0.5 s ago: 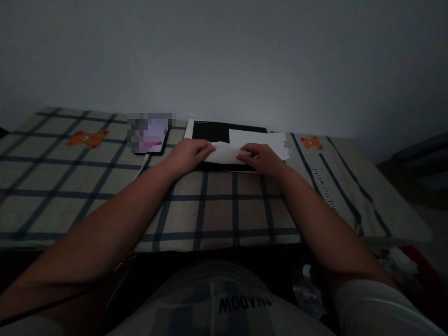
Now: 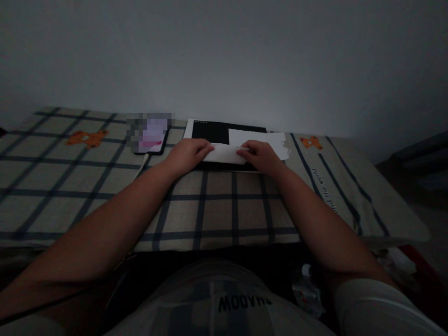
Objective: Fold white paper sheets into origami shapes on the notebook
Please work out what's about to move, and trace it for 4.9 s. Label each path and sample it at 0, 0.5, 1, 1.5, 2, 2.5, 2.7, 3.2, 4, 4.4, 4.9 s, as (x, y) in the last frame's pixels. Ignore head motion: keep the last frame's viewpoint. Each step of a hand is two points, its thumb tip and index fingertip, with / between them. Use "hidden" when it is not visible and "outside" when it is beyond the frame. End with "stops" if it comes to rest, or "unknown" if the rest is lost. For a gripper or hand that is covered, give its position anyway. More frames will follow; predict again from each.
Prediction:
large white paper sheet: (258, 139) (258, 139) (258, 139) (258, 139) (258, 139) (258, 139) (258, 139) (258, 139) (258, 139) (254, 137) (243, 136)
left hand: (214, 148)/(211, 152) (215, 152)/(210, 158) (214, 152)/(206, 159) (216, 151)/(211, 157) (215, 155)/(204, 160) (211, 152)/(202, 155) (210, 153)/(201, 156) (222, 165)/(227, 163) (213, 159)/(219, 158) (213, 158)/(220, 157) (218, 161)/(223, 162)
right hand: (235, 151)/(240, 155) (235, 157)/(240, 160) (236, 159)/(241, 163) (240, 157)/(243, 161) (239, 161)/(243, 164) (240, 160)/(241, 159) (240, 158)/(241, 159) (240, 158)/(241, 159) (242, 152)/(236, 148) (245, 151)/(239, 147) (238, 154)/(229, 146)

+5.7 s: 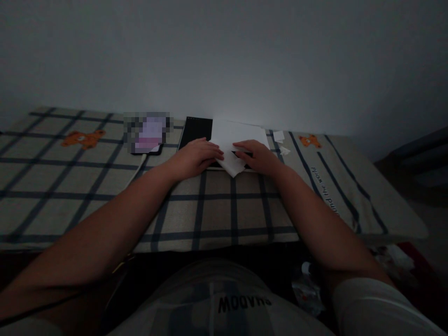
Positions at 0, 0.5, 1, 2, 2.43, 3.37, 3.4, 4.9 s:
small folded white paper: (228, 159) (229, 162) (232, 165) (221, 171) (220, 171) (225, 168) (225, 167) (220, 159)
left hand: (217, 160)/(223, 162) (218, 163)/(226, 164) (218, 164)/(229, 165) (220, 148)/(215, 152) (221, 148)/(215, 152) (220, 139)/(213, 147) (220, 139)/(213, 147) (216, 136)/(205, 143)
right hand: (236, 154)/(229, 147) (233, 159)/(224, 152) (232, 156)/(228, 147) (224, 152)/(225, 156) (224, 151)/(226, 157) (227, 148)/(229, 154) (227, 148)/(229, 154) (226, 152)/(227, 156)

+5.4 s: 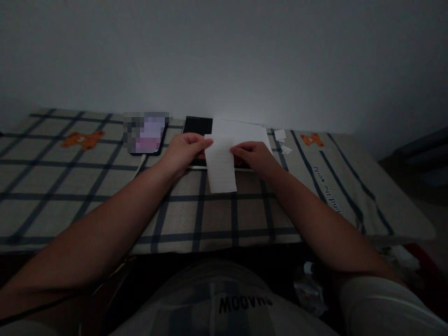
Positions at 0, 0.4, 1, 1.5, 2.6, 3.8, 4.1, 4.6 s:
small folded white paper: (221, 163) (223, 166) (222, 166) (223, 167) (221, 163) (220, 147) stops

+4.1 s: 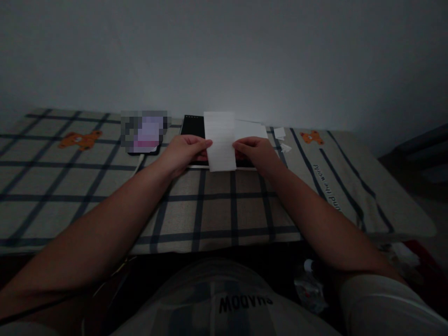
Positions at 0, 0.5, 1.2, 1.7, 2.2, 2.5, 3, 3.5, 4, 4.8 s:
small folded white paper: (221, 142) (220, 142) (223, 149) stops
left hand: (212, 142)/(211, 147) (211, 141)/(210, 144) (219, 158)/(220, 161) (220, 158)/(223, 158) (219, 158)/(223, 154) (217, 156)/(221, 151) (217, 157)/(221, 150) (217, 157)/(219, 149) (216, 149)/(218, 147) (215, 158)/(219, 150)
right hand: (231, 145)/(230, 148) (229, 150)/(229, 152) (233, 154)/(233, 157) (235, 153)/(233, 153) (232, 156)/(227, 156) (233, 155)/(227, 152) (233, 158)/(227, 159) stops

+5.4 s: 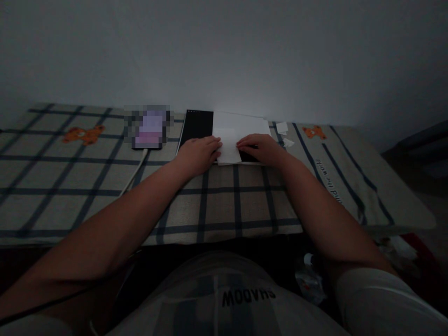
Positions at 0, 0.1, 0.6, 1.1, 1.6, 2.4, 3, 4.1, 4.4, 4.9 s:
left hand: (218, 152)/(221, 145) (218, 152)/(222, 145) (219, 153)/(222, 145) (218, 162)/(222, 145) (219, 165)/(222, 144) (221, 160)/(222, 159) (221, 158)/(223, 159) (217, 151)/(213, 137) (220, 151)/(212, 133) (224, 155)/(211, 131)
right hand: (240, 149)/(233, 151) (240, 148)/(233, 150) (237, 156)/(231, 157) (237, 156)/(232, 157) (238, 160)/(232, 157) (237, 161)/(232, 160) (238, 156)/(234, 155) (231, 160)/(228, 163) stops

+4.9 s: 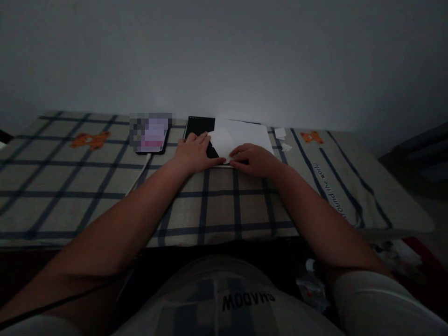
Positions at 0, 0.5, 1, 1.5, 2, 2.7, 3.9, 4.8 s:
left hand: (225, 159)/(212, 136) (222, 152)/(212, 137) (223, 156)/(210, 136) (225, 163)/(210, 135) (225, 161)/(220, 143) (221, 167)/(221, 152) (220, 161)/(222, 162) (219, 158)/(222, 158)
right hand: (231, 163)/(228, 167) (231, 163)/(228, 167) (231, 163)/(228, 166) (235, 161)/(227, 153) (234, 163)/(226, 147) (234, 166)/(228, 161) (232, 159)/(231, 164) (233, 154)/(231, 157)

